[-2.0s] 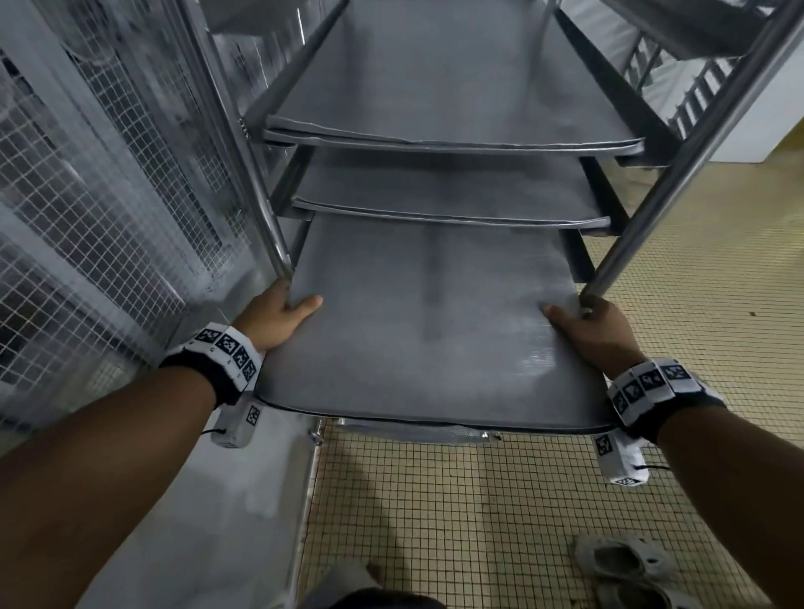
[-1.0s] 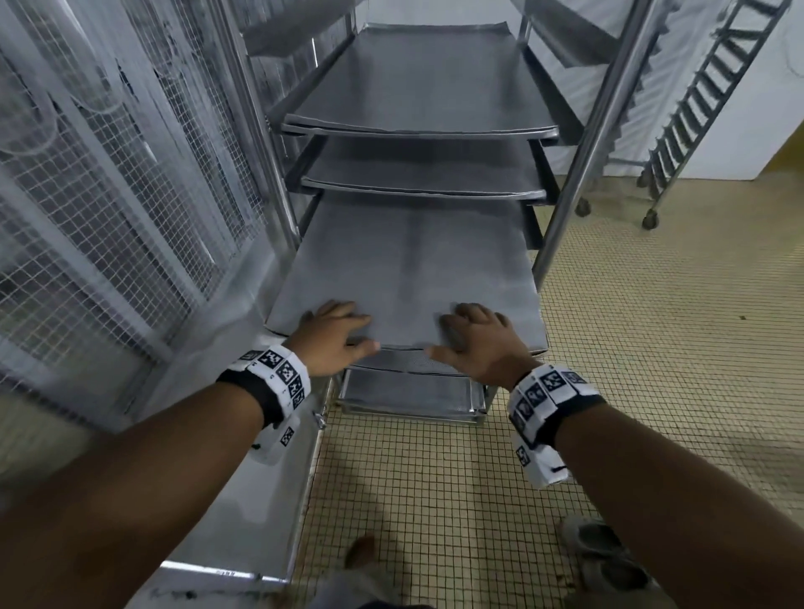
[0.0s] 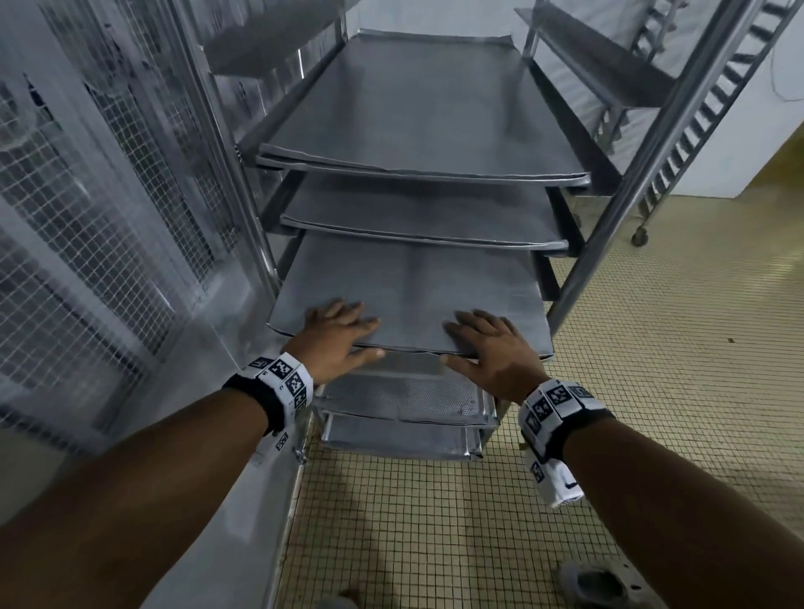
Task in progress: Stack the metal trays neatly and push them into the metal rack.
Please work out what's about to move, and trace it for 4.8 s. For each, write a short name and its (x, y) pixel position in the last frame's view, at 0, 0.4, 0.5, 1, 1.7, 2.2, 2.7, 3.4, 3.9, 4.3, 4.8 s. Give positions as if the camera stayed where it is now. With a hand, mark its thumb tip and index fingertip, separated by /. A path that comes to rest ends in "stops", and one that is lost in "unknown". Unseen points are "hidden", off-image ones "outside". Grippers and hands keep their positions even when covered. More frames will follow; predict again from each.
flat metal tray stack: (415, 284) (413, 274) (415, 272) (414, 266) (415, 260) (417, 262) (419, 253) (473, 232) (475, 209) (446, 180) (429, 141)
tall wheeled metal rack: (425, 188) (425, 188) (425, 188) (425, 188) (425, 188) (425, 188) (435, 106) (470, 78) (466, 75) (448, 53) (439, 39)
left hand: (385, 354)/(378, 318) (386, 317)/(381, 289) (387, 311)/(382, 284) (388, 296)/(385, 277) (379, 317)/(371, 269) (240, 127)/(218, 186) outside outside outside outside outside
right hand: (444, 355)/(445, 320) (443, 320)/(445, 290) (443, 315)/(445, 284) (442, 299)/(443, 271) (445, 307)/(452, 275) (620, 185)/(627, 238) outside/(734, 35) outside/(758, 39) outside/(736, 21) outside/(686, 11) outside/(635, 9)

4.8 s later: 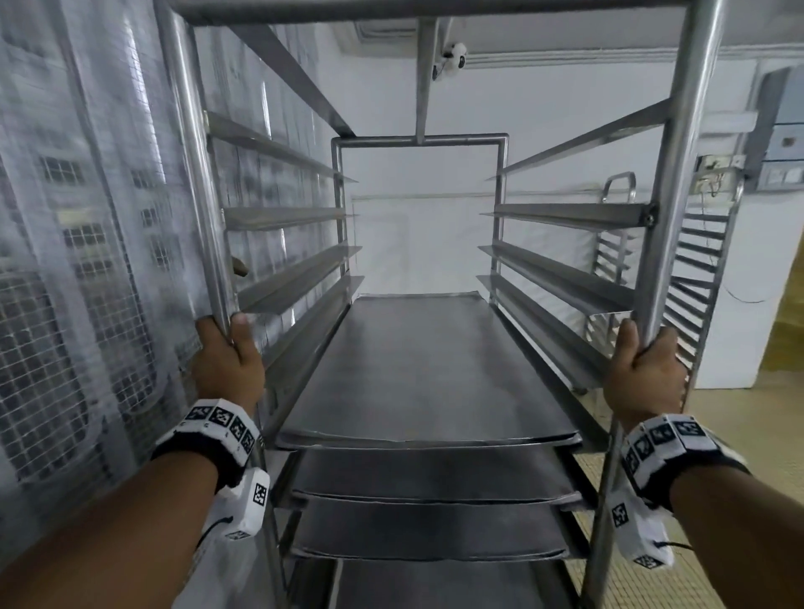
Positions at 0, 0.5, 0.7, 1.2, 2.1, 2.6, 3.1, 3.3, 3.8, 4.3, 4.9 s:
flat metal tray stack: (430, 530) (455, 460) (465, 437) (466, 392) (420, 341) (425, 322) (430, 310) (430, 307) (422, 297) (419, 290) (420, 284)
tall wheeled metal rack: (427, 362) (457, 326) (468, 314) (468, 292) (419, 266) (425, 258) (430, 252) (429, 250) (421, 245) stops
left hand: (230, 317)/(219, 328) (286, 294)/(271, 308) (306, 291)/(288, 303) (336, 272)/(323, 284) (333, 256)/(324, 264) (347, 250)/(337, 256) (358, 245)/(349, 251) (360, 243)/(351, 249) (360, 239)/(353, 245) (363, 237)/(357, 242) (369, 234)/(364, 240)
right hand: (635, 326)/(649, 348) (605, 294)/(614, 314) (594, 287)/(605, 304) (572, 273)/(581, 287) (512, 258)/(520, 269) (501, 250)/(508, 261) (498, 246)/(503, 256) (494, 244)/(499, 254) (483, 241)/(489, 250) (477, 238)/(482, 247) (474, 237)/(478, 245)

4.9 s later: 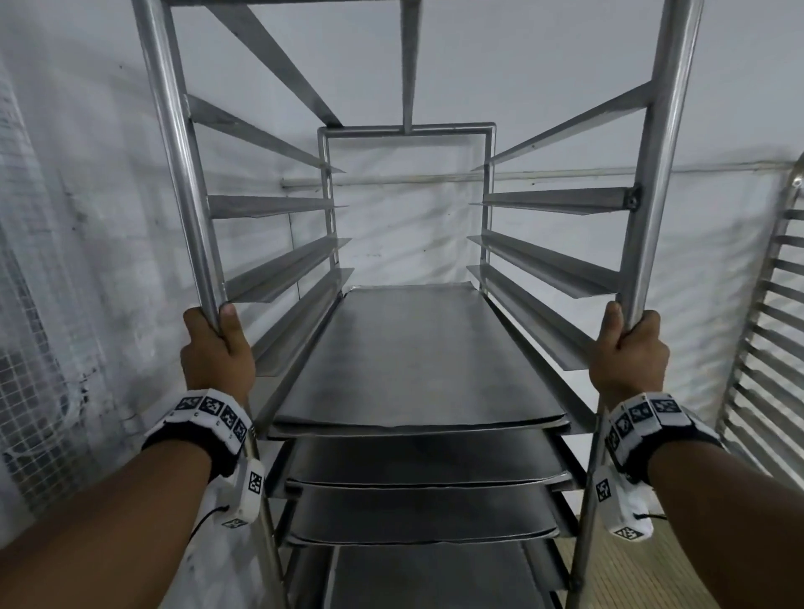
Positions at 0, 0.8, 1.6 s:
flat metal tray stack: (423, 515) (420, 481) (422, 470)
tall wheeled metal rack: (420, 349) (418, 336) (417, 330)
left hand: (220, 306)/(212, 322) (239, 295)/(231, 309) (249, 292)/(238, 308)
right hand: (620, 308)/(630, 332) (599, 295)/(611, 319) (588, 293)/(604, 314)

